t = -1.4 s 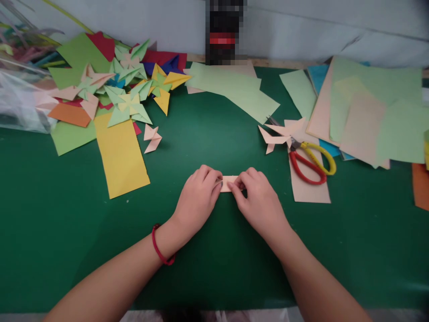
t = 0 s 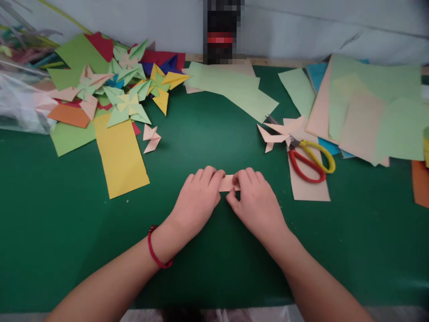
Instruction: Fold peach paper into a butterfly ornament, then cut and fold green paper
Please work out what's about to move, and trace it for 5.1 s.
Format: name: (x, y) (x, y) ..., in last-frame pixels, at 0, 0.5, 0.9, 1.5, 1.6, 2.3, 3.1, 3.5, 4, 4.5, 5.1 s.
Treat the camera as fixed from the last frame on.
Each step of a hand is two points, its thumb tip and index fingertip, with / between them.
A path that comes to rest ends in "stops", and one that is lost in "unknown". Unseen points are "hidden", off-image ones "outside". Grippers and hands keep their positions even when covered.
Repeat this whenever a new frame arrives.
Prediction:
left hand: (215, 188)/(223, 176) (210, 188)/(222, 177) (211, 188)/(223, 179) (220, 187)/(223, 178) (220, 187)/(223, 178) (225, 188)/(222, 177) (212, 190)/(222, 177) stops
right hand: (237, 188)/(235, 188) (238, 186)/(236, 190) (229, 182)/(234, 187) (226, 188)/(234, 186) (226, 189)/(234, 187) (230, 188)/(234, 188) (236, 190)/(236, 189) (237, 190)/(234, 187) (235, 187)/(233, 186) (242, 191)/(232, 184) (239, 178)/(236, 172)

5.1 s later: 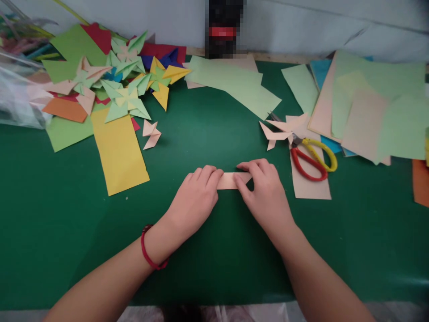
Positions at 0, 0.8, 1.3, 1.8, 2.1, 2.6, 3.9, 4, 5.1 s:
peach paper folded into a flat triangle: (228, 181) (227, 185) (231, 192) (224, 201) (231, 184) (225, 178) (227, 185) (228, 184) (238, 180)
left hand: (213, 186)/(222, 177) (214, 191)/(219, 191) (222, 190)/(225, 192) (219, 187)/(222, 192) (219, 176)/(215, 155) (212, 174)/(217, 174) (219, 176)/(220, 183) (216, 174)/(219, 179) (224, 191)/(234, 182)
right hand: (241, 175)/(237, 169) (235, 182)/(234, 183) (231, 182)/(231, 179) (234, 180)/(232, 164) (245, 168)/(241, 163) (236, 177)/(231, 172) (234, 177)/(232, 182) (236, 175)/(234, 181) (240, 170)/(237, 175)

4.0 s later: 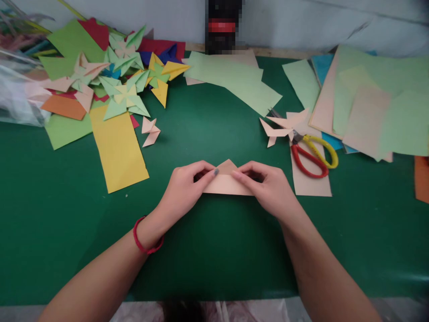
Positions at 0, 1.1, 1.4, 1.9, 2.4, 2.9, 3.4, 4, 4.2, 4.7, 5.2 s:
peach paper folded into a flat triangle: (227, 181) (237, 177) (230, 182) (228, 180) (226, 179) (227, 177) stops
left hand: (215, 171)/(219, 177) (224, 189)/(234, 179) (219, 188)/(221, 189) (218, 188)/(221, 188) (225, 189)/(224, 185) (217, 185)/(215, 189) (220, 178)/(221, 180) (215, 178)/(221, 177) stops
right hand: (236, 172)/(234, 178) (240, 167)/(237, 172) (234, 172)/(233, 176) (238, 177)/(233, 177) (235, 181)/(232, 181) (240, 184)/(239, 189) (238, 179)/(241, 182) (239, 176)/(246, 184) stops

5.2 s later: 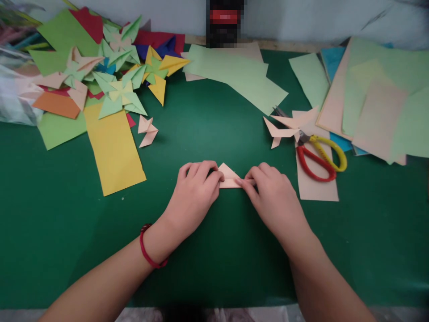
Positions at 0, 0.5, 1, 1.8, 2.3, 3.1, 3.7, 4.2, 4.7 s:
right hand: (240, 179)/(250, 187) (235, 180)/(245, 181) (243, 178)/(245, 179) (232, 178)/(234, 184) (230, 180)/(233, 185) (229, 180)/(232, 183) (229, 184)/(232, 183) (228, 185)/(231, 185) (226, 185)/(231, 183)

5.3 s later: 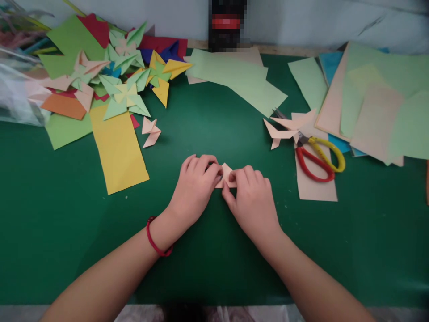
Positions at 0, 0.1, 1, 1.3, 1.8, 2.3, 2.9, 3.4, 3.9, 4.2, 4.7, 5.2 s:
left hand: (219, 175)/(219, 175) (217, 175)/(220, 175) (219, 176)/(221, 176) (220, 175)/(222, 176) (219, 180)/(219, 181) (207, 182)/(209, 182) (216, 175)/(210, 177) (216, 175)/(210, 176) (217, 176)/(210, 176) (221, 181)/(211, 178) stops

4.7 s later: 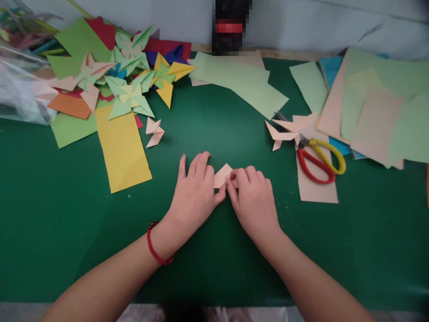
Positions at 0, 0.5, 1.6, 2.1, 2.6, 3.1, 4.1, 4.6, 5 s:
left hand: (223, 182)/(214, 178) (221, 182)/(214, 178) (223, 180)/(213, 178) (206, 182)/(211, 179) (220, 180)/(216, 181) (216, 183)/(224, 181) stops
right hand: (229, 180)/(233, 182) (228, 181)/(233, 182) (229, 180)/(233, 182) (229, 179)/(234, 182) (229, 179)/(234, 182) (235, 177)/(234, 180) (243, 184)/(241, 184) (237, 176)/(241, 180) (243, 178)/(242, 181)

